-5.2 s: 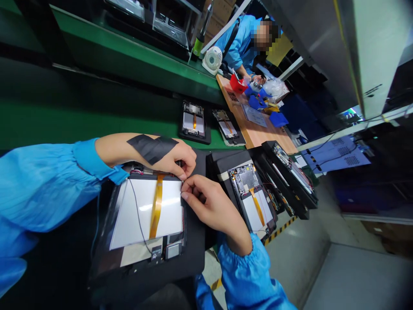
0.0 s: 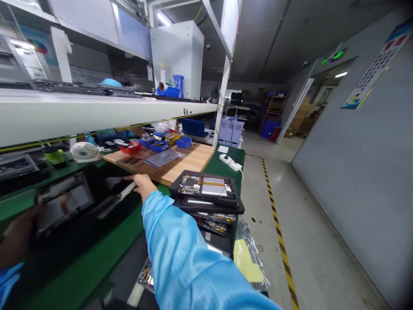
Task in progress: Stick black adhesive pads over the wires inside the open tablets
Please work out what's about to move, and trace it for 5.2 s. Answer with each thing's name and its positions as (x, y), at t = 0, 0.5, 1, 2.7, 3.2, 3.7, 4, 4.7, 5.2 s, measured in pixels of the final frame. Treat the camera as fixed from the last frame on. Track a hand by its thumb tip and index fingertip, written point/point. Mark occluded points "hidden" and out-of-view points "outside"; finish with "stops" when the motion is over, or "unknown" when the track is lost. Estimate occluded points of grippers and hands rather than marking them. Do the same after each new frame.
open tablet with orange ribbon on foam sheet: hidden hidden hidden (140, 231) (165, 230) (176, 252) stops
open tablet with orange ribbon on foam sheet: hidden (166, 204) (200, 237) hidden hidden hidden hidden hidden hidden

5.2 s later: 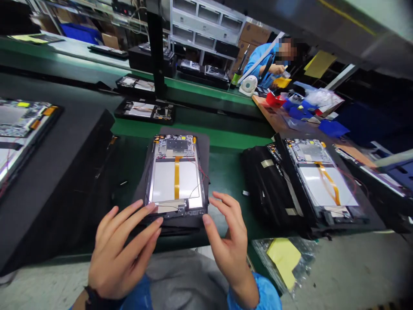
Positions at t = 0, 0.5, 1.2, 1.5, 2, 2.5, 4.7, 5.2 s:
black adhesive pad: hidden hidden hidden hidden hidden hidden (135, 261) (187, 201)
left hand: (149, 228)/(160, 219) (154, 200)/(153, 179) (167, 217)/(185, 207) (168, 209)/(184, 204) (165, 212)/(182, 201) (166, 214)/(177, 194) (190, 211)/(199, 199) (179, 213)/(191, 206)
right hand: (207, 215)/(206, 200) (210, 167)/(208, 157) (227, 207)/(220, 204) (197, 203)/(196, 201) (193, 204)/(193, 207) (191, 207)/(197, 193) (160, 245)/(163, 251) (206, 200)/(203, 200)

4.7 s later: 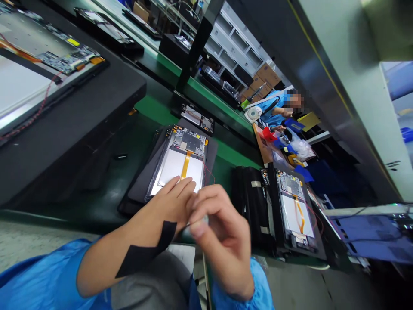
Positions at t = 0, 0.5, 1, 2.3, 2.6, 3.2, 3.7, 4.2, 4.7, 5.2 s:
black adhesive pad: (192, 224) (200, 196) (194, 200) (189, 199) stops
left hand: (187, 204)/(195, 196) (180, 203)/(191, 200) (174, 208)/(188, 203) (184, 207)/(191, 210) (180, 205)/(187, 211) (177, 207)/(187, 211) (173, 201)/(187, 202) (174, 200)/(185, 202) (177, 196)/(185, 202) (177, 196)/(187, 204)
right hand: (191, 221)/(191, 227) (215, 197)/(208, 197) (202, 194)/(199, 200) (207, 199)/(202, 197) (191, 214)/(195, 200) (188, 219)/(193, 203) (203, 219)/(198, 202) (195, 201)/(189, 198) (189, 201)/(186, 204) (197, 197)/(193, 201)

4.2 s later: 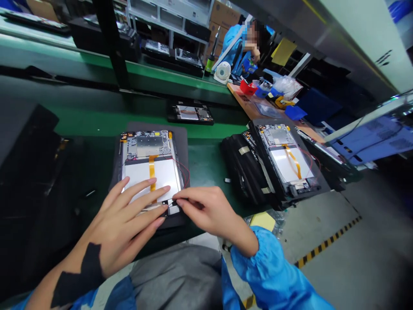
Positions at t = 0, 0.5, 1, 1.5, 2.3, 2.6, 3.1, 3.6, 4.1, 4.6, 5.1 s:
black adhesive pad: hidden hidden hidden hidden hidden (116, 244) (143, 271) (149, 287) (181, 229) (194, 214) (198, 151)
left hand: (154, 214)/(168, 210) (156, 209)/(168, 210) (155, 210)/(170, 211) (154, 212)/(171, 212) (163, 214)/(177, 207) (169, 217)/(177, 204) (165, 223)/(183, 207) (171, 225)/(180, 215) (187, 237)/(186, 226) (189, 227)/(190, 238) (183, 171)/(197, 152)
right hand: (178, 203)/(171, 203) (173, 206)/(172, 209) (178, 198)/(175, 205) (175, 209)/(169, 209) (180, 219)/(174, 205) (181, 218)/(166, 214) (131, 278)/(120, 306) (145, 304)/outside (193, 243)/(192, 252) (217, 216)/(209, 226) (207, 177)/(214, 158)

